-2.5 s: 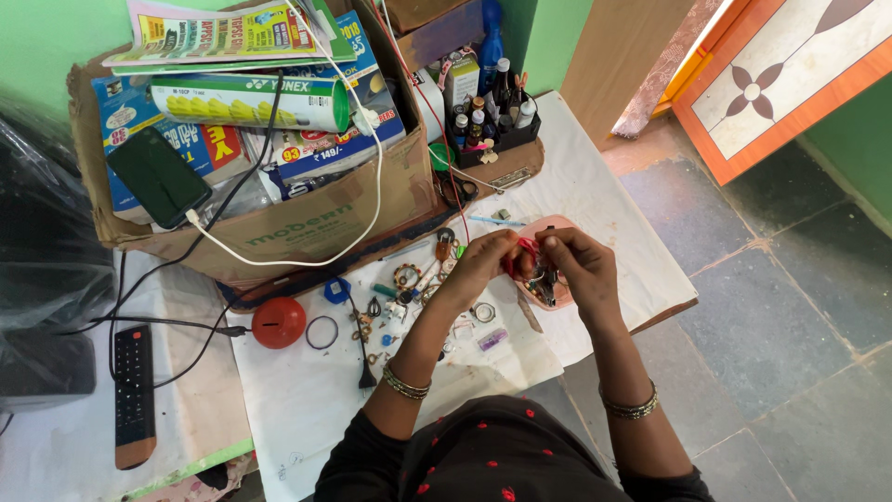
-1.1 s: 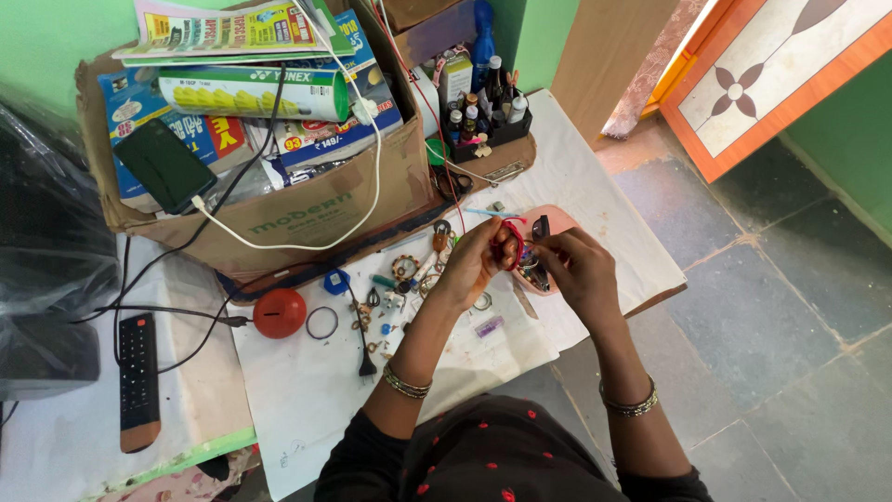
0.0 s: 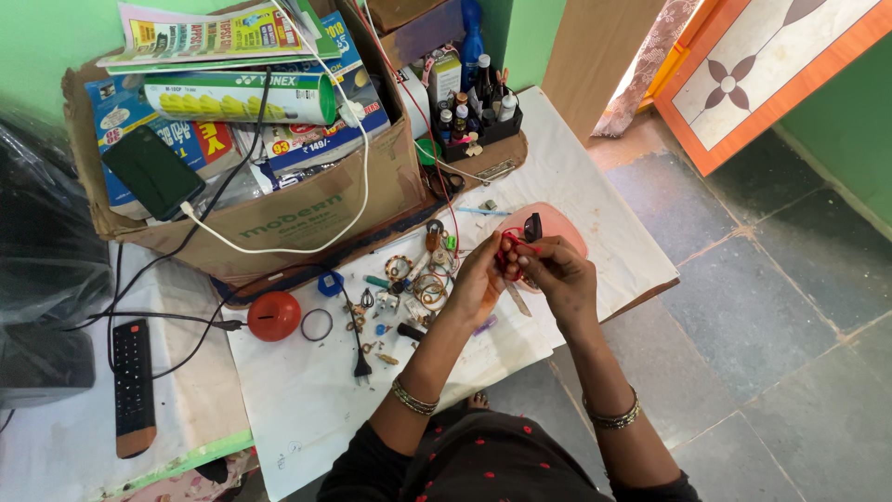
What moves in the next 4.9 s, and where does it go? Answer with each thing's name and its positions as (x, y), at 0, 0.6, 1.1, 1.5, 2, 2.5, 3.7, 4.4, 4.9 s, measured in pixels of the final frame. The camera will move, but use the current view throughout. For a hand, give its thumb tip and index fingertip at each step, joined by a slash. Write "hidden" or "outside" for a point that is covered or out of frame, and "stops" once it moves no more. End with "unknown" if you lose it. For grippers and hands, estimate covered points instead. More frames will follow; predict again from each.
left hand: (493, 233)/(504, 249) (499, 230)/(511, 250) (506, 235)/(515, 256) (503, 236)/(513, 253) (498, 234)/(507, 249) (496, 232)/(506, 250) (501, 228)/(515, 247) (509, 235)/(524, 239) (504, 232)/(523, 234)
right hand: (524, 261)/(522, 249) (528, 262)/(528, 263) (530, 250)/(536, 253) (531, 249)/(538, 243) (543, 244)/(532, 238) (546, 245)/(547, 228) (531, 256)/(524, 243) (538, 252)/(543, 251) (537, 248)/(545, 248)

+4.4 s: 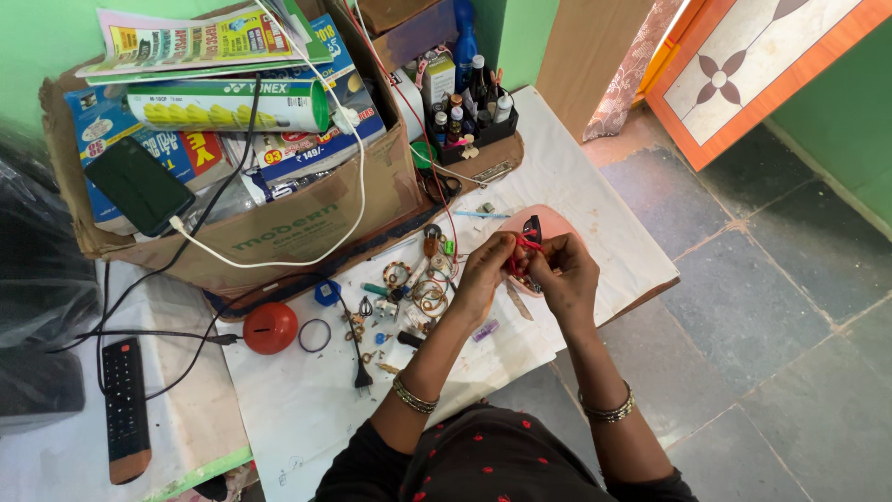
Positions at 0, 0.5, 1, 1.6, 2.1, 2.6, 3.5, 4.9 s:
right hand: (536, 255)/(541, 254) (535, 251)/(543, 251) (542, 248)/(548, 242) (538, 251)/(546, 227) (557, 242)/(566, 228) (532, 258)/(541, 237) (530, 254)/(529, 254) (532, 240)/(530, 226)

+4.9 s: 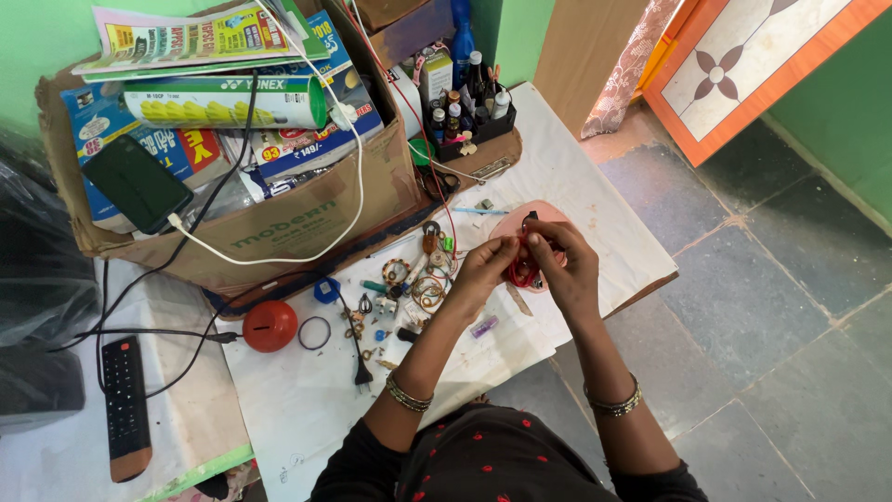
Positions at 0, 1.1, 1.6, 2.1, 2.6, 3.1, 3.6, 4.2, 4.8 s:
left hand: (509, 240)/(527, 249) (519, 251)/(532, 264) (508, 247)/(522, 254) (517, 256)/(524, 269) (509, 253)/(512, 268) (512, 250)/(522, 261) (513, 249)/(526, 257) (509, 251)/(516, 267) (510, 251)/(516, 269)
right hand: (534, 239)/(532, 224) (536, 248)/(531, 243) (521, 270)/(517, 256) (534, 265)/(520, 243) (528, 274)/(522, 269) (526, 273)/(523, 264) (519, 263)/(520, 264) (524, 256)/(527, 254) (535, 250)/(526, 247)

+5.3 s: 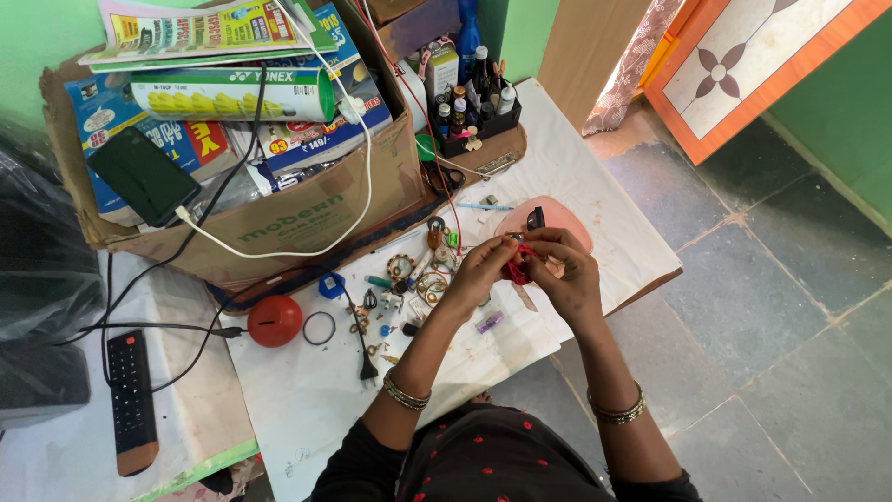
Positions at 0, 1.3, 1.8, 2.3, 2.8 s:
right hand: (529, 261)/(524, 248) (533, 267)/(530, 261) (552, 245)/(530, 239) (549, 246)/(534, 252) (540, 252)/(536, 268)

